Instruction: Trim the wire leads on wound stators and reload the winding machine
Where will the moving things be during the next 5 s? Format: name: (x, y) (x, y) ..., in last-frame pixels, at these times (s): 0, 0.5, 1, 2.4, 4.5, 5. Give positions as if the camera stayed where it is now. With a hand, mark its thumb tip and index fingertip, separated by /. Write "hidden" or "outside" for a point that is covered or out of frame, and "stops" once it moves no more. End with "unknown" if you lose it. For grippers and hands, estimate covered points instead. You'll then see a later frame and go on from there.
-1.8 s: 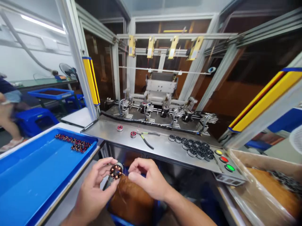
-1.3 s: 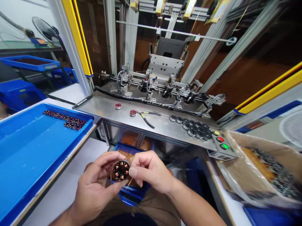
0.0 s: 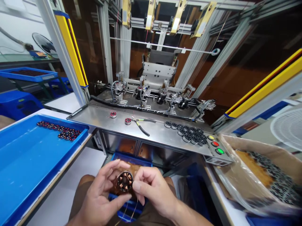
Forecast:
left hand: (126, 191)/(117, 163) (121, 185)/(110, 162) (122, 188)/(119, 169) unknown
right hand: (132, 184)/(137, 189) (130, 203)/(136, 189) (134, 178)/(138, 186) (136, 171)/(137, 181) (131, 210)/(129, 176) unknown

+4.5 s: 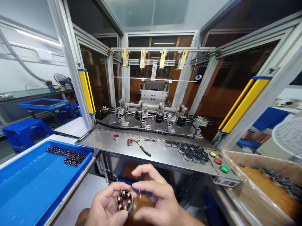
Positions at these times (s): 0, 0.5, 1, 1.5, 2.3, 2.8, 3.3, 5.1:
copper-wound stator: hidden hidden (95, 213) (113, 201) (126, 197) (128, 215) (130, 209) (121, 204)

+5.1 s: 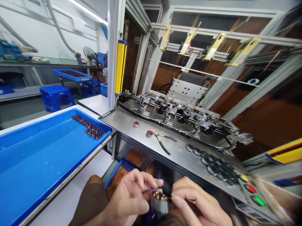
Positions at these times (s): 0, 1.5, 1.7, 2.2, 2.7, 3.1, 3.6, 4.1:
copper-wound stator: (161, 201) (160, 183) (168, 196) (171, 202) (166, 199) (160, 196) (155, 199) (155, 201)
left hand: (149, 206)/(149, 188) (156, 191)/(155, 177) (163, 204)/(160, 191) (168, 215)/(165, 186) (166, 212)/(167, 188) (152, 201)/(166, 193) (147, 203)/(162, 191) (149, 208)/(162, 198)

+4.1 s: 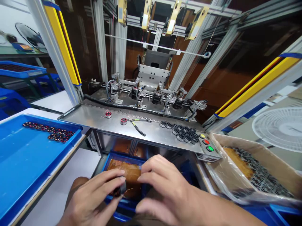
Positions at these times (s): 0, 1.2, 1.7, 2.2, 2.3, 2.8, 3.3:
copper-wound stator: (120, 187) (97, 174) (107, 172) (116, 175) stops
green and black cutting pliers: (136, 124) (139, 126) (140, 188) (138, 200) (134, 198) (132, 196) (132, 195)
left hand: (116, 195)/(126, 182) (93, 174)/(93, 166) (107, 180)/(105, 163) (119, 180)/(114, 166) (119, 180)/(114, 167) (117, 181)/(115, 166) (113, 178)/(112, 173)
right hand: (134, 206)/(135, 185) (139, 132)/(139, 124) (140, 203)/(133, 179) (141, 225)/(127, 195) outside/(126, 186) (132, 216)/(125, 186) (135, 219)/(128, 181)

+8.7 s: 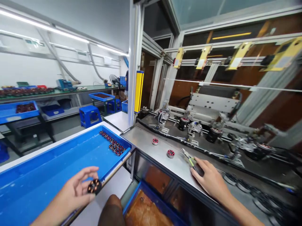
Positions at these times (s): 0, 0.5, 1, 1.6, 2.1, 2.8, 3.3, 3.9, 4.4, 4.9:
copper-wound stator: (94, 186) (105, 145) hidden hidden hidden hidden hidden hidden hidden hidden
red-wound stator: (155, 141) (155, 141) (155, 141) (159, 141) (171, 205) outside (174, 224) outside outside outside
left hand: (96, 190)/(97, 169) (109, 144)/(108, 141) (118, 136)/(118, 130) (162, 142)/(160, 136) (171, 217)/(180, 209) outside/(175, 221) outside/(180, 216) outside/(179, 209) outside/(169, 207) outside/(181, 220)
right hand: (192, 168)/(193, 159) (191, 169)/(193, 162) (192, 166)/(192, 158) (193, 168)/(193, 160) outside outside outside outside outside outside

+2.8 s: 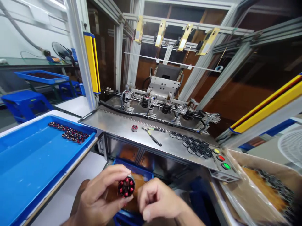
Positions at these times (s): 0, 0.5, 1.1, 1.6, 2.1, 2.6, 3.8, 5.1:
red-wound stator: (126, 186) (130, 178) (135, 187) (132, 182) (133, 182) (134, 189) (128, 184) (130, 187)
left hand: (126, 193)/(126, 176) (130, 185)/(132, 171) (141, 196)/(132, 166) (131, 191)/(124, 169) (137, 191)/(134, 173) (136, 194)/(138, 179) (132, 187)/(132, 175) (134, 193)/(134, 176)
right hand: (144, 225)/(141, 213) (129, 225)/(131, 218) (144, 195)/(145, 198) (146, 217)/(152, 197) (147, 183)/(150, 191) (147, 189)/(147, 191) (143, 187)/(143, 190) (147, 207)/(147, 188)

